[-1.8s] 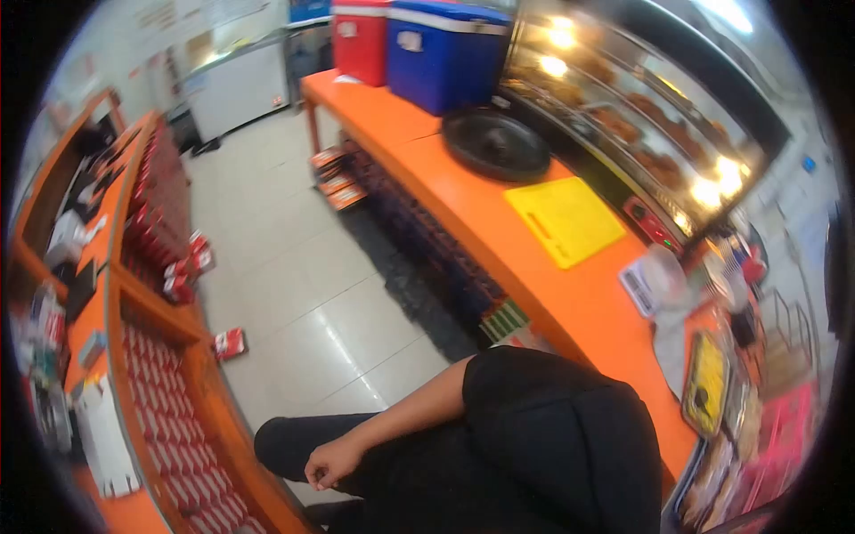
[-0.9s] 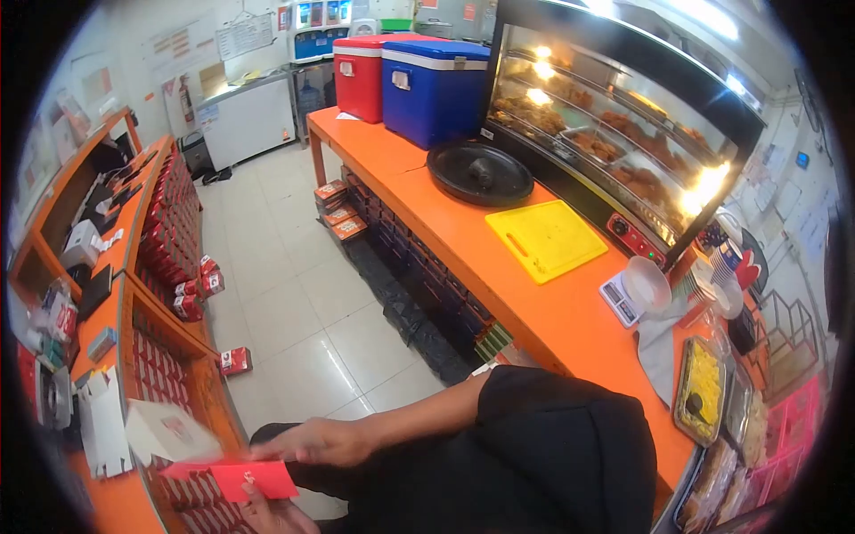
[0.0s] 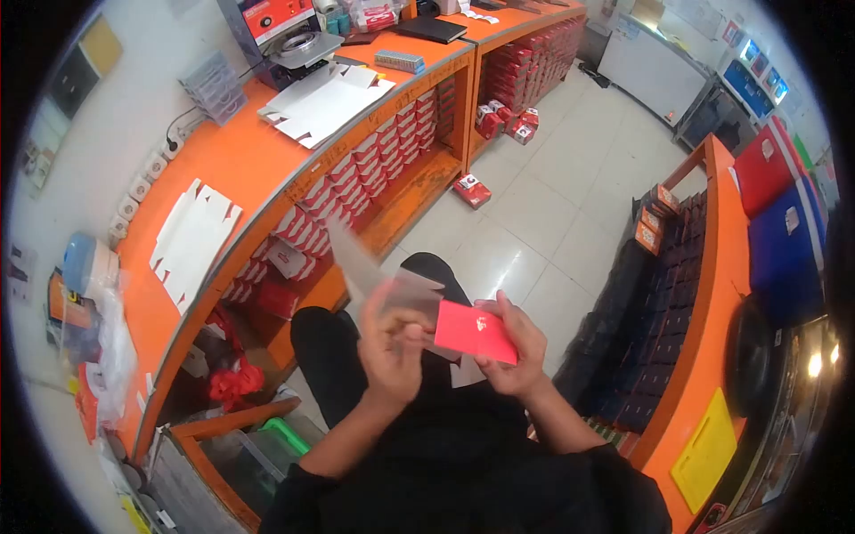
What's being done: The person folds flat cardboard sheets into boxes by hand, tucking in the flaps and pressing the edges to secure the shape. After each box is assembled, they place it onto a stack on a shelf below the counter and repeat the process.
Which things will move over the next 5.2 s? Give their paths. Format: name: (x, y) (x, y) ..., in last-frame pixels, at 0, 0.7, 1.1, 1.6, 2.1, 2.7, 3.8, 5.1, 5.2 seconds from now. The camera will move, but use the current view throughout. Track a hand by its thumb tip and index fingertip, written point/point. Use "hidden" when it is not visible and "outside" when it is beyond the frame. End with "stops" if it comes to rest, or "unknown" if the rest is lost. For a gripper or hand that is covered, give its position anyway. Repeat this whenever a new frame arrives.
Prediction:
red and white cardboard food box: (434, 318) (443, 343) (451, 334) (426, 327) (467, 349) (426, 291) (430, 254) (441, 277) (440, 274)
left hand: (423, 315)/(435, 298) (447, 344)/(455, 328) (457, 338)/(458, 312) (462, 409)/(475, 368) (482, 385)/(483, 390) (438, 329)/(447, 329) (440, 287)/(444, 289) (453, 303)/(457, 304) (454, 303)/(458, 303)
right hand: (472, 351)/(497, 288) (478, 347)/(501, 296) (488, 332)/(507, 289) (470, 270)/(462, 275) (516, 322)/(506, 297) (442, 335)/(438, 317) (465, 292)/(464, 282) (475, 293)/(476, 282) (472, 299)/(472, 289)

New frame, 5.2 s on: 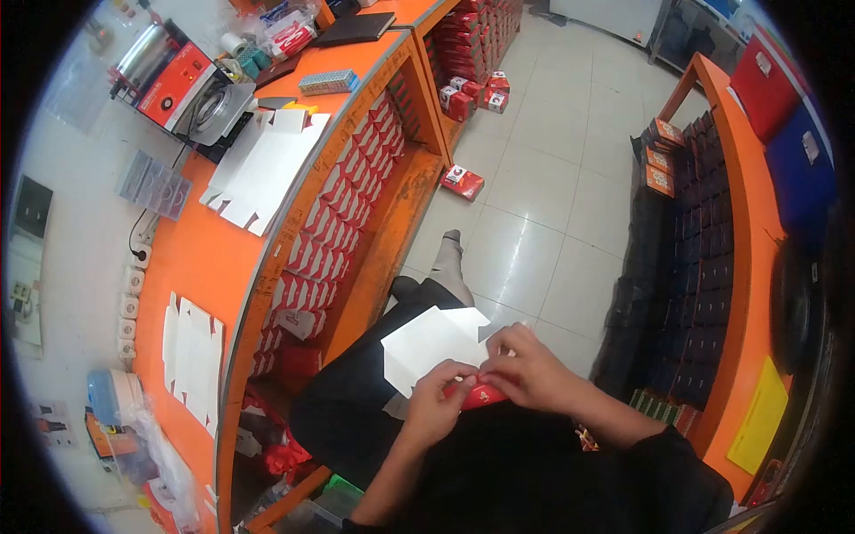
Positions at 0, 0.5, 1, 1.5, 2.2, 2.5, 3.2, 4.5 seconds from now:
red and white cardboard food box: (448, 351) (469, 318) (463, 344) (452, 365) (443, 400) (439, 420) (459, 491) (393, 465)
left hand: (472, 378)/(477, 374) (423, 390)/(401, 355) (459, 388)/(454, 368) (442, 396)/(427, 383) (458, 429)/(445, 412) (460, 444)/(452, 433) (462, 499)/(471, 479) (348, 447)/(363, 440)
right hand: (491, 374)/(489, 365) (515, 361)/(505, 348) (494, 392)/(482, 387) (495, 407)/(474, 408) (485, 422)/(467, 428) (482, 448)/(469, 451) (439, 470)/(464, 476) (436, 506)/(402, 457)

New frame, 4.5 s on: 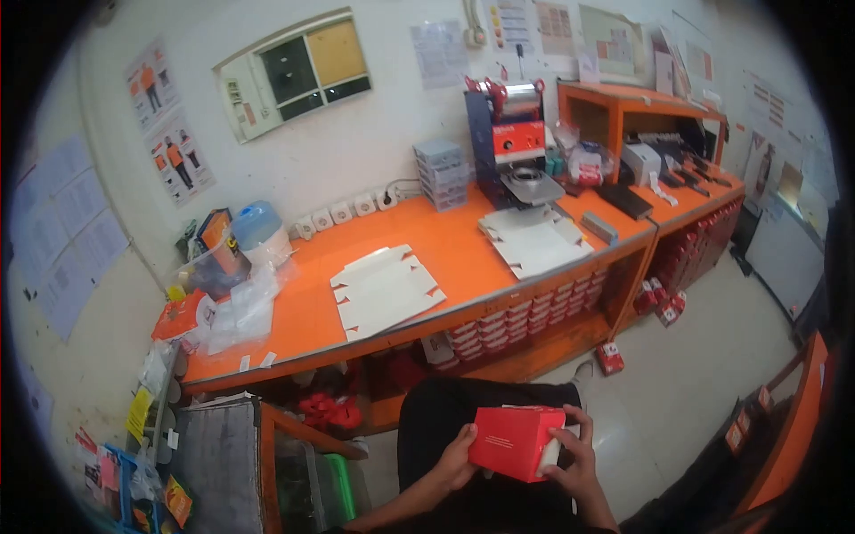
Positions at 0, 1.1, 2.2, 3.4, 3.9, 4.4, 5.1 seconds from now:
red and white cardboard food box: (516, 442) (536, 487) (425, 373) hidden hidden hidden hidden
red and white cardboard food box: (385, 291) (385, 291) (385, 291) (392, 289) (394, 287) (374, 260) (421, 412)
left hand: (471, 424)/(484, 428) (512, 484)/(515, 458) (419, 352)/(419, 352) (390, 300)/(378, 313) (391, 301)/(392, 300) (368, 334)/(374, 313) (410, 445)/(421, 423)
right hand: (555, 460)/(562, 420) (569, 490)/(567, 465) (543, 435)/(566, 412) (535, 460)/(560, 435) (538, 479)/(559, 451) (480, 478)/(509, 433) (440, 479)/(433, 451)

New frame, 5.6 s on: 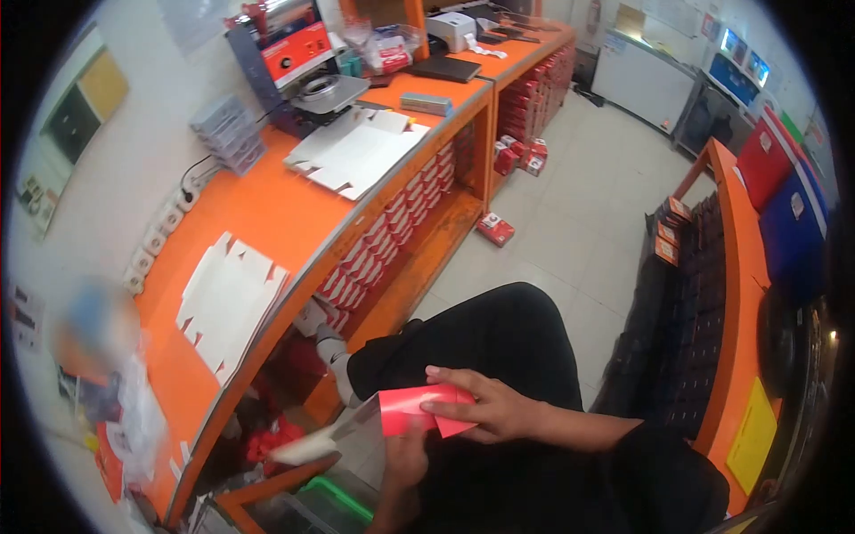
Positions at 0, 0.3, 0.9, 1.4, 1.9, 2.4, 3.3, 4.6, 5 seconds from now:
red and white cardboard food box: (394, 417) (421, 351) (436, 329) (458, 328) (471, 315) (481, 320) (470, 300) (290, 380) (251, 426)
left hand: (419, 416)/(423, 394) (437, 372)/(447, 365) (441, 340)/(455, 341) (454, 343)/(460, 343) (429, 287)/(424, 275) (457, 341)/(465, 328) (493, 392)/(505, 373) (446, 350)/(437, 326) (449, 371)/(434, 349)
right hand: (453, 421)/(427, 404) (459, 395)/(443, 359) (478, 366)/(461, 336) (494, 343)/(489, 304) (496, 330)/(503, 274) (507, 310)/(515, 263) (495, 305)/(489, 280) (484, 334)/(480, 327) (467, 368)/(468, 353)

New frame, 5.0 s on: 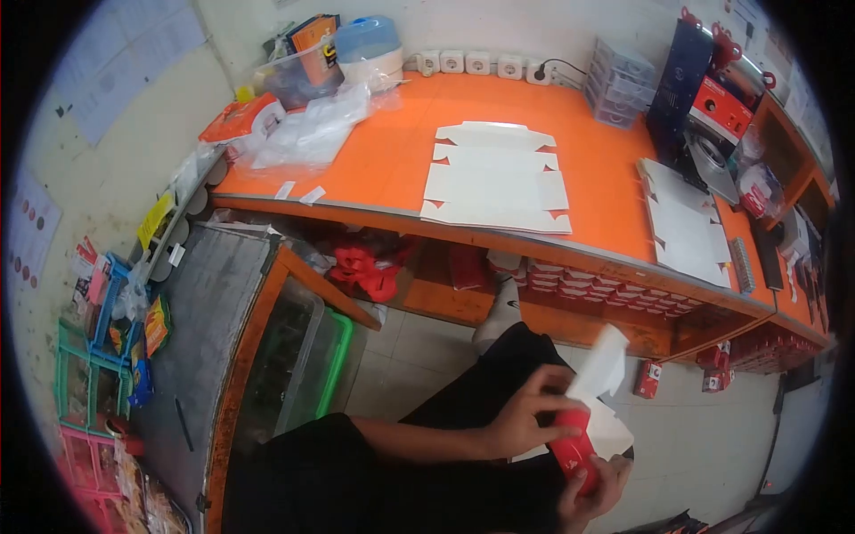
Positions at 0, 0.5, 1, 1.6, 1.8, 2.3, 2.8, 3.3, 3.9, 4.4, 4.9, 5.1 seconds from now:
red and white cardboard food box: (588, 421) (573, 445) (567, 449) (572, 443) (577, 405) (564, 434) (565, 431) (543, 433) (490, 495) (482, 365) hidden hidden
left hand: (568, 450)/(587, 429) (560, 452)/(570, 435) (554, 463)/(592, 420) (554, 476)/(583, 436) (534, 379)/(545, 354) (517, 363)/(534, 368) (512, 366)/(533, 371) (497, 414)/(502, 378) (459, 482)/(479, 458) (469, 375)/(462, 363) (480, 230)/(480, 234) (482, 239)/(480, 244)
right hand: (581, 467)/(593, 460) (602, 461)/(600, 461) (607, 458)/(598, 454) (604, 464)/(608, 443) (649, 456)/(658, 436) (602, 491)/(618, 451) (601, 470)/(620, 460) (561, 475)/(589, 451) (510, 517)/(527, 493) (469, 443)/(476, 421) (592, 433)/(602, 418) (590, 433)/(600, 416)

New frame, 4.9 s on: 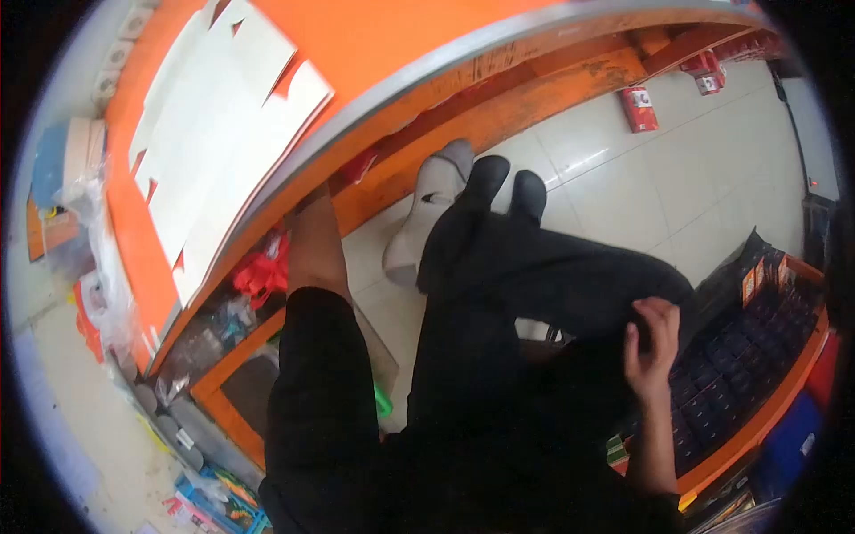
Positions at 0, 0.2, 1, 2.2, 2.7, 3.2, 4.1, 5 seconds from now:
red and white cardboard food box: (220, 133) (220, 133) (205, 93) (567, 406) (574, 399) (561, 431) (542, 413) (629, 350)
left hand: (306, 131)/(314, 130) (322, 130)/(329, 132) (217, 180)/(202, 140) (572, 485)/(594, 463) (584, 465)/(598, 456) (570, 488)/(592, 460) (614, 453)/(632, 415) (594, 437)/(604, 428)
right hand: (631, 326)/(636, 304) (627, 317)/(631, 295) (635, 346)/(645, 331) (650, 511)/(642, 476) (580, 492)/(626, 487) (593, 504)/(666, 471) (646, 450)/(678, 418) (647, 485)/(649, 482)

